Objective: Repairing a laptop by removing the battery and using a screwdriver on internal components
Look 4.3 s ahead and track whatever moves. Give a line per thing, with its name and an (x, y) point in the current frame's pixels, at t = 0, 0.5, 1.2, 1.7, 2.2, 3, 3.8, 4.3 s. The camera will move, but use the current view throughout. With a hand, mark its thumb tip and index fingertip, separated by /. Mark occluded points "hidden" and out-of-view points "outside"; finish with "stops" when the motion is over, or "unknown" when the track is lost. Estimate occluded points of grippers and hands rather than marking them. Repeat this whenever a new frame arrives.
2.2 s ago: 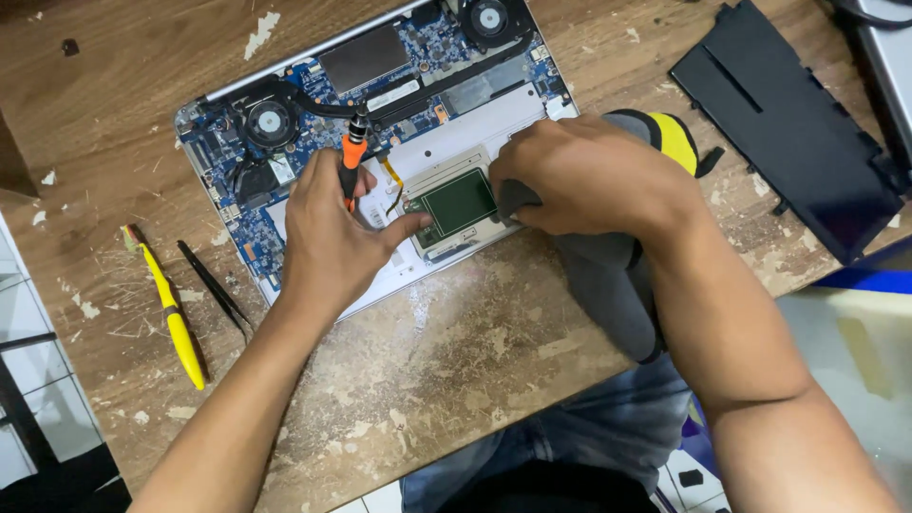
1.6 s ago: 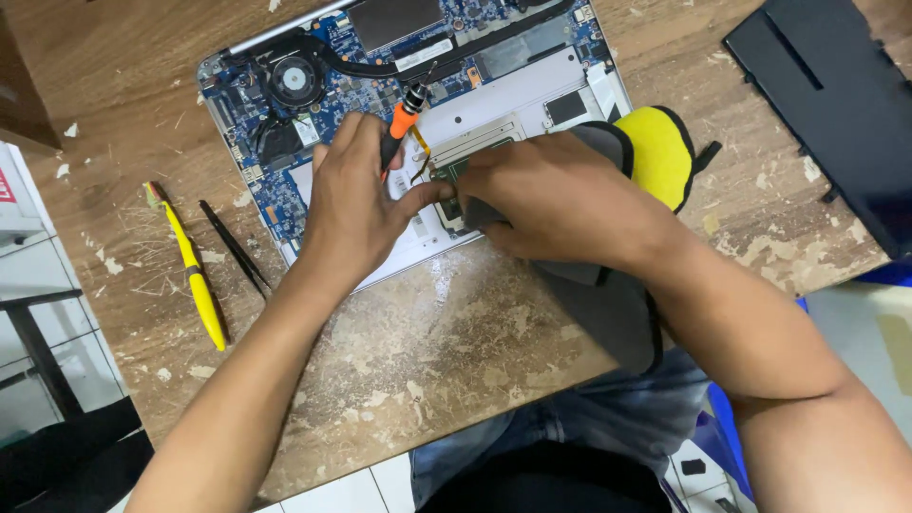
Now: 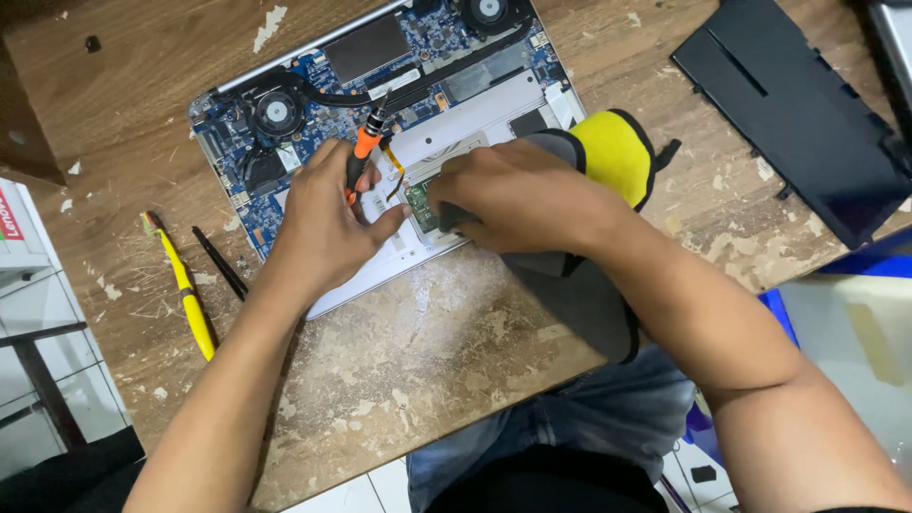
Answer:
orange and black screwdriver: (365, 144) (368, 149) (375, 153) (382, 156) (398, 163) (408, 172) stops
gray and yellow microfiber cloth: (581, 228) (581, 237) (594, 226) (594, 218) (592, 224) (570, 235) (558, 245) (590, 237)
left hand: (397, 215)/(366, 194) (400, 216)/(366, 193) (406, 227)/(367, 195) (421, 228)/(375, 196) (440, 219)/(383, 194) (438, 237)/(396, 209) (414, 222)/(389, 215) (418, 221)/(390, 215)
right hand: (472, 228)/(450, 206) (478, 218)/(456, 200) (512, 199)/(496, 180) (515, 197)/(502, 185) (520, 214)/(488, 200) (481, 214)/(462, 201) (461, 188)/(451, 173) (509, 204)/(498, 196)

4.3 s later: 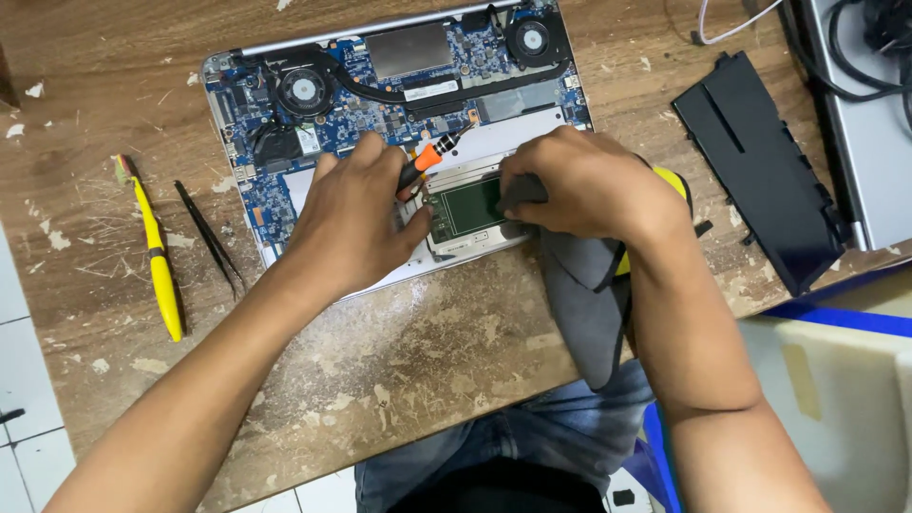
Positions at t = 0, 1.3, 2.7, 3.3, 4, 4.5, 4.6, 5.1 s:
gray and yellow microfiber cloth: (593, 254) (571, 258) (578, 256) (580, 255) (572, 255) (568, 265) (572, 264) (562, 264)
right hand: (520, 211)/(509, 202) (489, 203)/(474, 181) (484, 202)/(473, 186) (486, 220)/(469, 201) (479, 194)/(473, 171) (474, 224)/(458, 205) (478, 228)/(460, 210) (475, 217)/(456, 195)

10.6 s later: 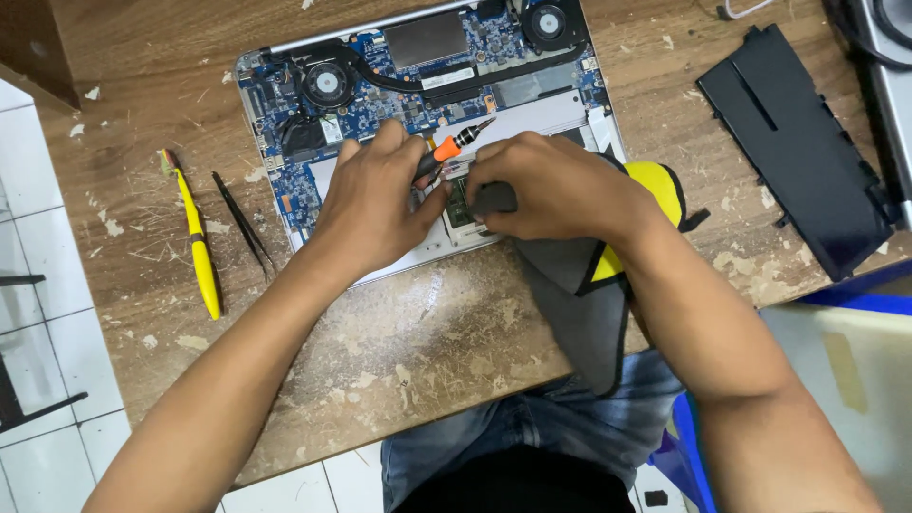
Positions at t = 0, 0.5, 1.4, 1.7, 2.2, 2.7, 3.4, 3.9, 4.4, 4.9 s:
orange and black screwdriver: (442, 152) (441, 155) (438, 152) (438, 153) (329, 242) (441, 165) (449, 157) (440, 140) stops
gray and yellow microfiber cloth: (589, 254) (589, 255) (589, 251) (608, 256) (607, 251) (629, 248) (599, 248) (580, 256) stops
left hand: (444, 194)/(418, 189) (444, 195)/(418, 189) (447, 220)/(417, 188) (447, 219)/(416, 191) (432, 290)/(360, 235) (444, 181)/(425, 174) (448, 173)/(439, 160) (439, 157)/(427, 147) stops
right hand: (491, 212)/(463, 194) (494, 216)/(472, 197) (496, 223)/(471, 204) (523, 208)/(512, 197) (514, 201)/(499, 195) (535, 198)/(527, 189) (501, 211)/(479, 200) (490, 191)/(474, 179) (501, 183)/(491, 171) (490, 186)/(473, 170)

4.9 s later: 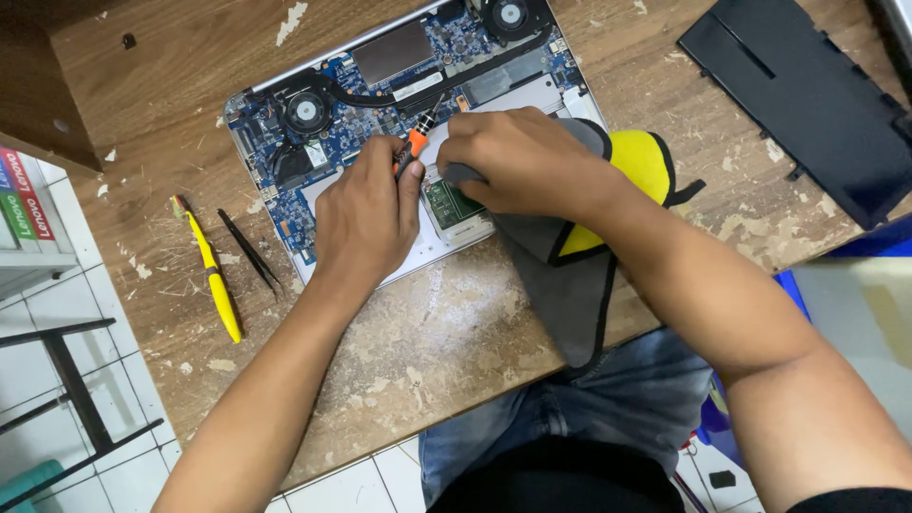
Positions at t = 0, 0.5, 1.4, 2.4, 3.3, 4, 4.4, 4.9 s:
gray and yellow microfiber cloth: (567, 235) (564, 237) (580, 235) (590, 237) (585, 240) (566, 243) (586, 245) (602, 244)
right hand: (469, 181)/(451, 167) (463, 182)/(452, 165) (485, 185)/(475, 174) (492, 206)/(479, 197) (480, 214)/(466, 202) (468, 193)/(458, 182) (488, 215)/(478, 209) (511, 208)/(515, 194)

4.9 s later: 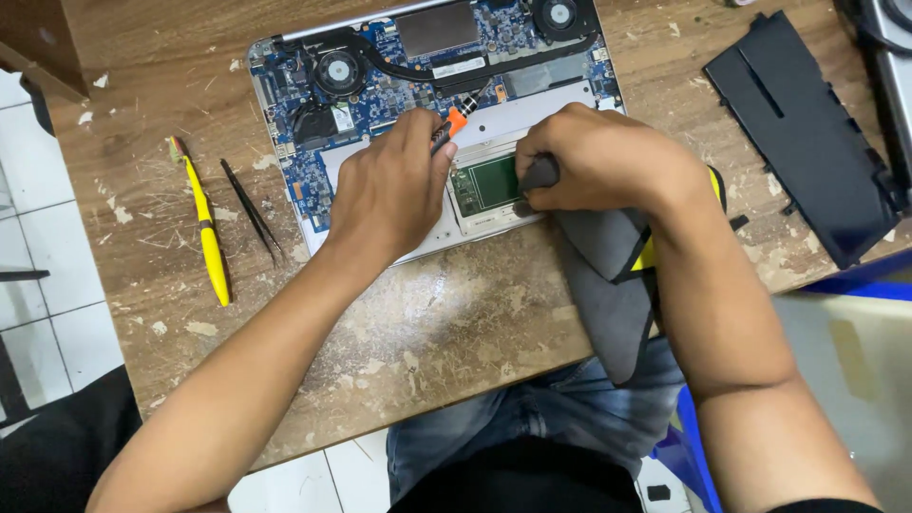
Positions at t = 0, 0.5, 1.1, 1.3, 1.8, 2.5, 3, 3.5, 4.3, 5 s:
orange and black screwdriver: (450, 125) (450, 127) (449, 128) (450, 127) (451, 127) (451, 128) (451, 127) (453, 127) (442, 119) (117, 342)
gray and yellow microfiber cloth: (620, 249) (614, 238) (608, 238) (585, 242) (587, 243) (598, 247) (596, 246) stops
left hand: (450, 149)/(435, 130) (447, 146)/(433, 141) (450, 148)/(435, 132) (450, 148)/(436, 132) (453, 151)/(437, 133) (452, 150)/(437, 133) (452, 150)/(437, 134) (450, 149)/(434, 143) (445, 144)/(427, 128) (172, 302)/(175, 235)
right hand: (535, 203)/(539, 190) (546, 167)/(534, 154) (518, 193)/(513, 176) (496, 183)/(491, 164) (499, 186)/(486, 173) (505, 197)/(489, 184) (502, 189)/(495, 175) (512, 172)/(498, 162) (500, 170)/(497, 159) (498, 171)/(499, 162)

